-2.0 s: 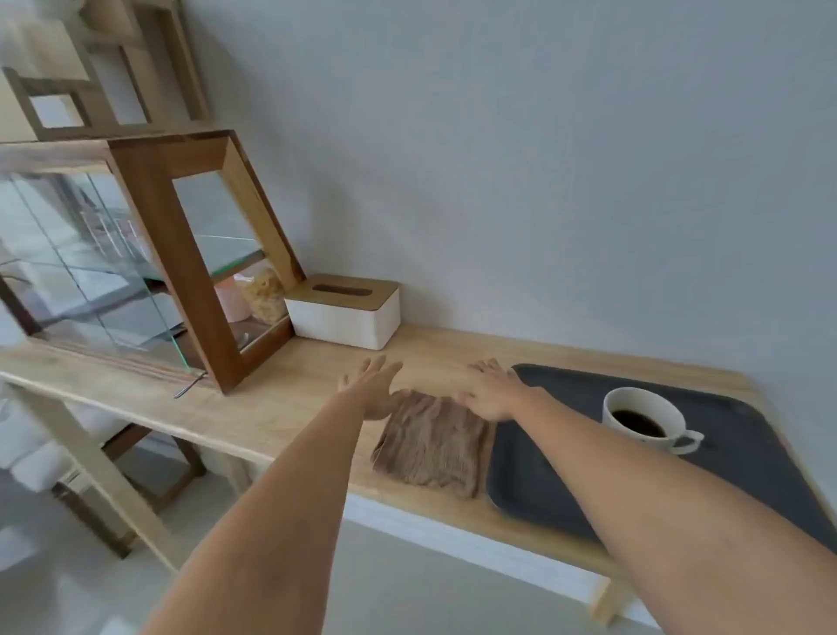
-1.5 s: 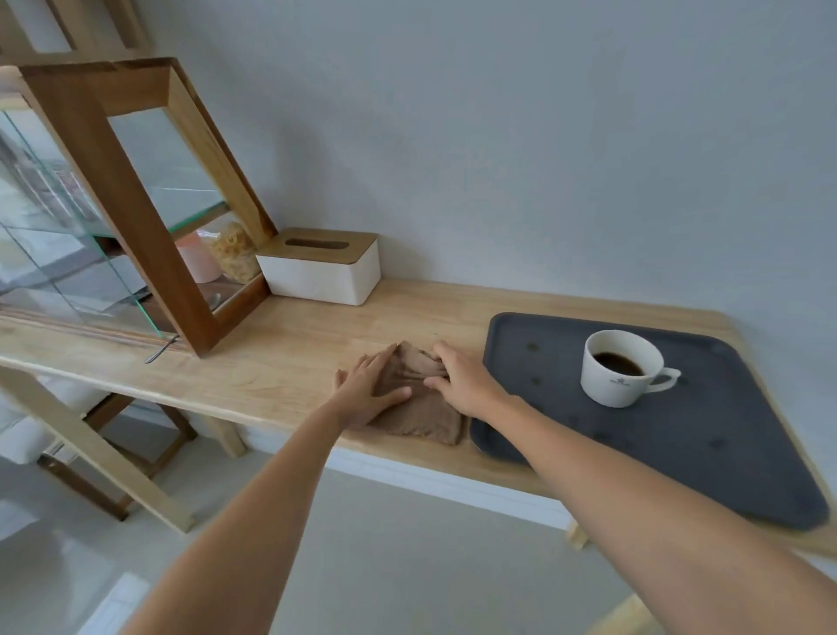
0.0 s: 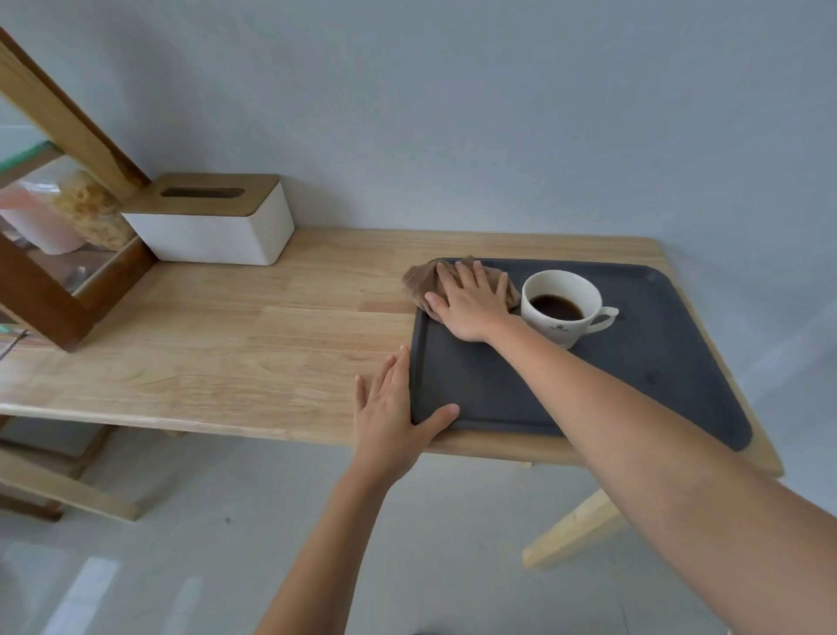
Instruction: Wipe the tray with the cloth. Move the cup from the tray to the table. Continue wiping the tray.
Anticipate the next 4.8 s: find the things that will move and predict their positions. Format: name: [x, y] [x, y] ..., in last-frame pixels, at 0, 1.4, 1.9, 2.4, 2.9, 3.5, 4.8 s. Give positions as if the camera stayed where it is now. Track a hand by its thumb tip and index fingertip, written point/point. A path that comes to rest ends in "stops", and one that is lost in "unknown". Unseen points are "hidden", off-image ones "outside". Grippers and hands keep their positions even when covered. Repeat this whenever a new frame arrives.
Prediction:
brown cloth: [455, 284] [471, 358] [587, 389] [623, 395] [632, 405] [632, 405] [546, 305]
white coffee cup: [560, 309] [560, 309] [560, 309] [560, 309] [560, 310] [469, 262] [456, 267]
left hand: [453, 399]/[401, 340] [472, 415]/[405, 344] [473, 416]/[407, 345] [479, 413]/[415, 343] [561, 336]/[532, 292] [467, 281]/[447, 249] [509, 381]/[442, 326]
right hand: [430, 292]/[441, 264] [465, 373]/[459, 333] [603, 402]/[577, 363] [652, 386]/[627, 358] [578, 334]/[588, 289] [487, 282]/[491, 246] [528, 300]/[512, 278]

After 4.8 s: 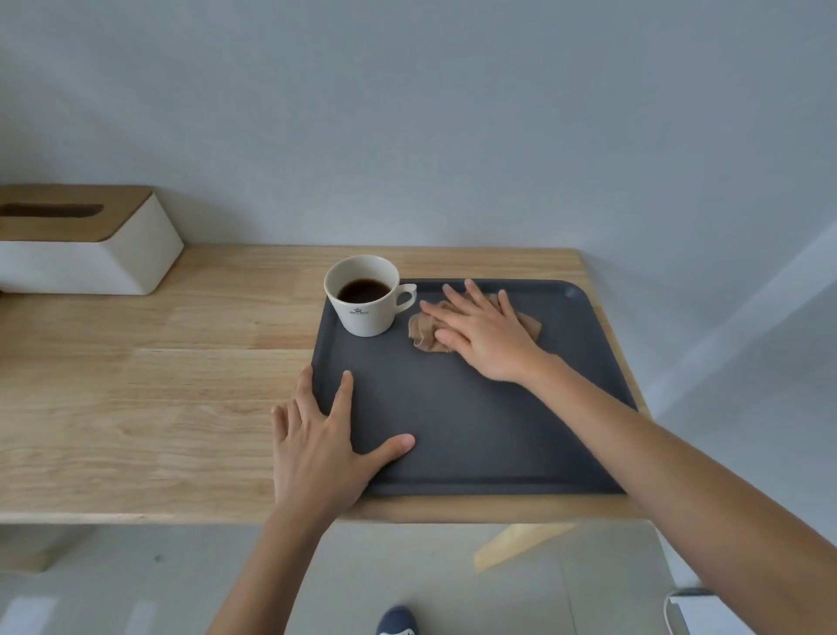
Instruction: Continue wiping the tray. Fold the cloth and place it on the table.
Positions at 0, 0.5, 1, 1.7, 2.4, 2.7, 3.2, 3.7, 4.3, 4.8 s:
brown cloth: [468, 325] [505, 369] [526, 310] [506, 400] [533, 364] [479, 343] [455, 259] [329, 354] [242, 339] [188, 284]
left hand: [411, 432]/[343, 365] [410, 426]/[344, 366] [410, 429]/[343, 364] [412, 428]/[358, 365] [476, 388]/[483, 358] [424, 387]/[428, 377] [310, 374]/[294, 387] [254, 293]/[250, 283] [218, 393]/[228, 322] [93, 267]/[111, 246]
right hand: [440, 329]/[425, 303] [486, 382]/[470, 342] [515, 312]/[505, 282] [594, 464]/[558, 409] [571, 279]/[559, 285] [519, 177]/[504, 197] outside/[551, 55] [333, 226]/[322, 232] [229, 284]/[199, 260] [247, 258]/[225, 241]

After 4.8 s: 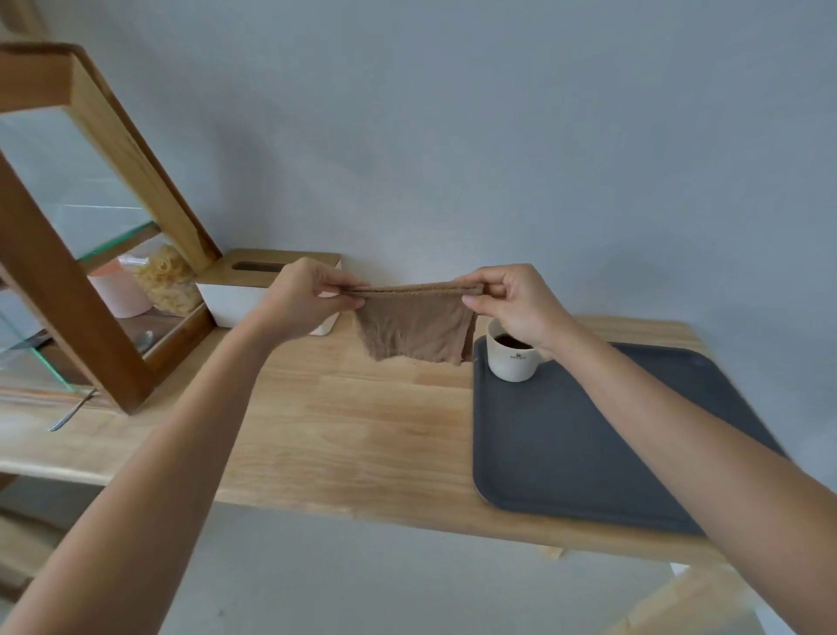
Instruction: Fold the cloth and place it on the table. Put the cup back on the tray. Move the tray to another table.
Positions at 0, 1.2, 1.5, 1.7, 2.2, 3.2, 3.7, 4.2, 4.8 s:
brown cloth: [415, 321] [402, 433] [402, 433] [402, 433] [402, 433] [402, 433] hidden hidden hidden
white coffee cup: [514, 351] [514, 346] [527, 346] [568, 354] [627, 396] [692, 407] outside hidden hidden
dark gray tray: [615, 429] [615, 429] [615, 429] [615, 429] [615, 429] [679, 450] outside hidden hidden
left hand: [360, 303]/[372, 289] [504, 376]/[487, 338] [521, 372]/[503, 338] [563, 380]/[538, 342] [630, 429]/[591, 386] [548, 375]/[541, 357] outside outside outside
right hand: [465, 304]/[451, 291] [528, 375]/[545, 335] [541, 378]/[548, 341] [584, 387]/[588, 346] [647, 432]/[649, 388] outside outside unknown

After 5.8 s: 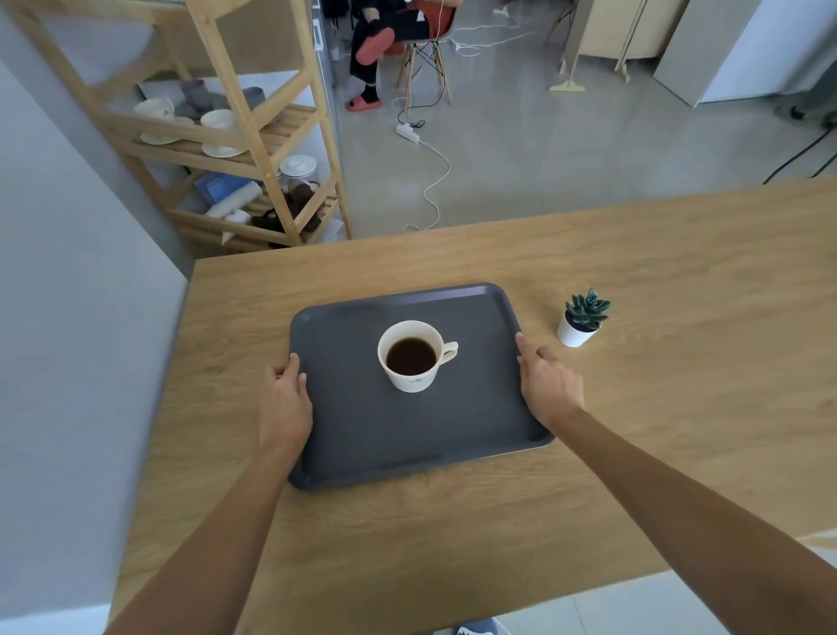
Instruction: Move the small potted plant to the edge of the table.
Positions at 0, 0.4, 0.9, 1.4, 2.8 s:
small succulent in white pot: [582, 319] [582, 319] [587, 319] [482, 234] [176, 271]
left hand: [300, 375]/[291, 357] [348, 331]/[322, 305] [573, 319]/[569, 303] [461, 234]/[463, 217] [214, 296]/[217, 294]
right hand: [523, 356]/[523, 331] [552, 353]/[553, 341] [615, 325]/[603, 310] [506, 236]/[490, 229] [340, 237]/[347, 231]

